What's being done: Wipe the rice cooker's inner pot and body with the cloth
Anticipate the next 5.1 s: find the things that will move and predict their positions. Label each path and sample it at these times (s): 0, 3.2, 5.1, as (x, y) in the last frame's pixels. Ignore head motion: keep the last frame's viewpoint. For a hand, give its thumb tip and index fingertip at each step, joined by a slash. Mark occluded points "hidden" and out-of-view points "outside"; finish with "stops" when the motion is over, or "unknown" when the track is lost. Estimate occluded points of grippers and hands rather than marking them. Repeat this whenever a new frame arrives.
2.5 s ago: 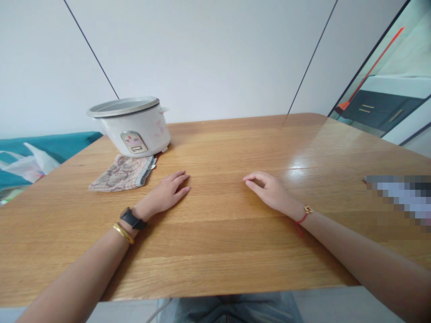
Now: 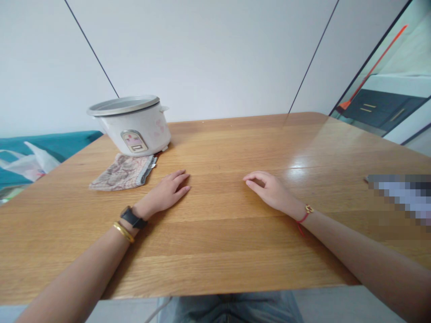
white rice cooker body: (135, 132) (190, 129) (146, 95)
gray metal inner pot: (125, 105) (186, 99) (183, 87)
patterned beige cloth: (126, 172) (126, 172) (221, 164)

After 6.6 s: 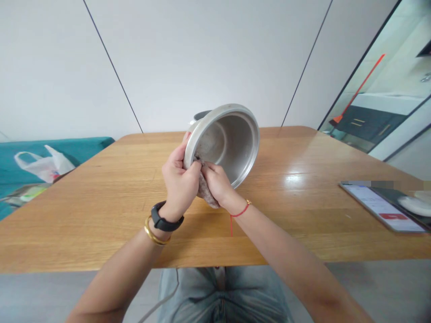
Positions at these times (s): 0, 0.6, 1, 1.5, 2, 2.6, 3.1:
gray metal inner pot: (223, 147) (213, 166) (214, 159) (210, 163) (220, 174) (227, 152) (210, 142)
patterned beige cloth: (206, 187) (219, 179) (206, 189) (202, 195) (219, 138) (200, 120) (209, 166)
left hand: (199, 163)/(199, 139) (199, 153)/(205, 138) (205, 135)/(202, 124) (189, 175)/(185, 157) (200, 164)/(204, 148) (198, 149)/(193, 137) (187, 149)/(183, 137)
right hand: (199, 165)/(191, 175) (218, 188)/(224, 190) (208, 205)/(207, 191) (203, 212)/(201, 194) (224, 152)/(222, 157) (201, 148)/(201, 128) (209, 175)/(211, 171)

